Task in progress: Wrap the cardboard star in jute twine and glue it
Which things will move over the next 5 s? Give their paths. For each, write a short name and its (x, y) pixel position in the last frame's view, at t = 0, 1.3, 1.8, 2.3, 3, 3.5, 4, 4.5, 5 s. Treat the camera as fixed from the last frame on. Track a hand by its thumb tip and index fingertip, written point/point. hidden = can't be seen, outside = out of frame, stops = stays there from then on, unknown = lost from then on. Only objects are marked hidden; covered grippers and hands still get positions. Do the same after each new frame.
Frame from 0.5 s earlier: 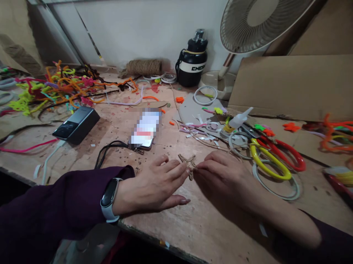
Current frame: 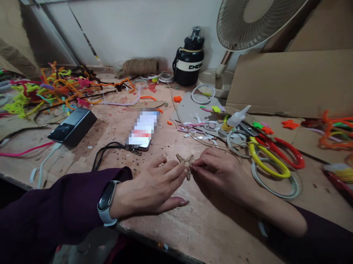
left hand: (189, 204)/(187, 174) (179, 182)/(186, 174) (180, 174)/(183, 172) (182, 175)/(181, 171) (187, 213)/(182, 164) (186, 230)/(184, 166) (187, 224)/(186, 166) (184, 214)/(186, 164) (186, 228)/(188, 166)
right hand: (195, 165)/(194, 168) (195, 169)/(194, 172) (196, 175)/(187, 175) (195, 183)/(188, 184) (191, 185)/(189, 188) (192, 185)/(189, 188) (193, 186)/(189, 188) (193, 185)/(189, 185) (195, 184)/(190, 186)

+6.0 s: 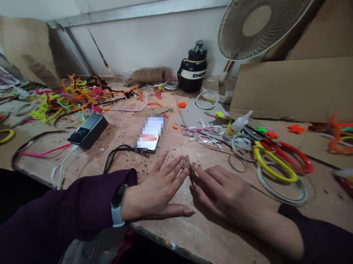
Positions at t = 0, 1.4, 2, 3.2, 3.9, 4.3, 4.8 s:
left hand: (192, 217)/(191, 170) (192, 201)/(192, 161) (195, 214)/(194, 171) (187, 212)/(191, 174) (189, 213)/(193, 175) (185, 173)/(183, 172) (188, 172)/(183, 170)
right hand: (197, 186)/(191, 169) (188, 188)/(195, 172) (195, 184)/(194, 173) (196, 172)/(199, 176) (196, 171)/(199, 176) (195, 174)/(195, 178) (195, 174)/(197, 179)

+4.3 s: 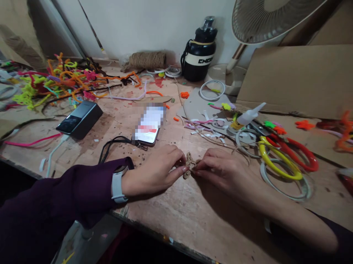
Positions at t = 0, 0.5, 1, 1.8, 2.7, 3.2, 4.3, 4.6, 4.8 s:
right hand: (197, 169)/(196, 173) (197, 169)/(199, 174) (196, 167)/(199, 172) (192, 167)/(198, 172) (190, 168)/(198, 172) (188, 169)/(197, 173) (193, 171)/(197, 176) stops

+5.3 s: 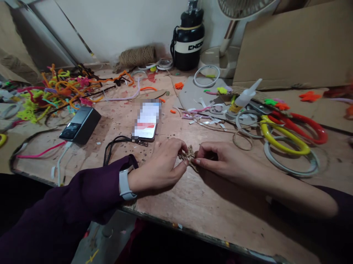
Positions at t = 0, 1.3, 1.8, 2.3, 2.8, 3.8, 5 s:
left hand: (186, 160)/(187, 154) (185, 157)/(180, 161) (189, 156)/(182, 156) stops

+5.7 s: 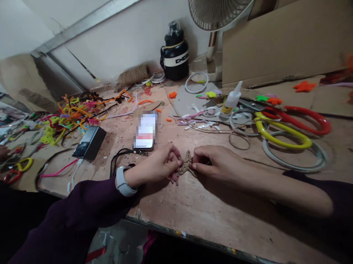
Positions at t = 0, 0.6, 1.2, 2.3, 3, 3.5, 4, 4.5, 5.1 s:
left hand: (187, 162)/(180, 159) (185, 161)/(180, 158) (187, 165)/(181, 161) (182, 173)/(187, 168) (181, 172)/(186, 167) (181, 171)/(186, 167) (182, 171)/(187, 167) (179, 175)/(188, 170) (180, 176)/(190, 169)
right hand: (192, 164)/(199, 169) (192, 164)/(198, 169) (192, 164)/(198, 168) (195, 172)/(196, 172) (191, 165)/(193, 168) (191, 166)/(192, 167) (192, 160)/(195, 164) stops

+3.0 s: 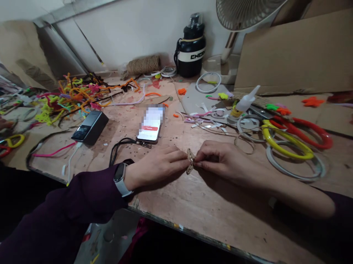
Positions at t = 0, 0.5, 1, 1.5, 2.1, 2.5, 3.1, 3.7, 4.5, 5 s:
left hand: (186, 167)/(190, 164) (186, 167)/(191, 164) (186, 167)/(192, 164) (184, 171)/(192, 166) (184, 172)/(194, 166) (185, 173)/(191, 167) (189, 163)/(184, 165) (191, 164)/(183, 166) (191, 164)/(184, 168) (204, 206)/(193, 164)

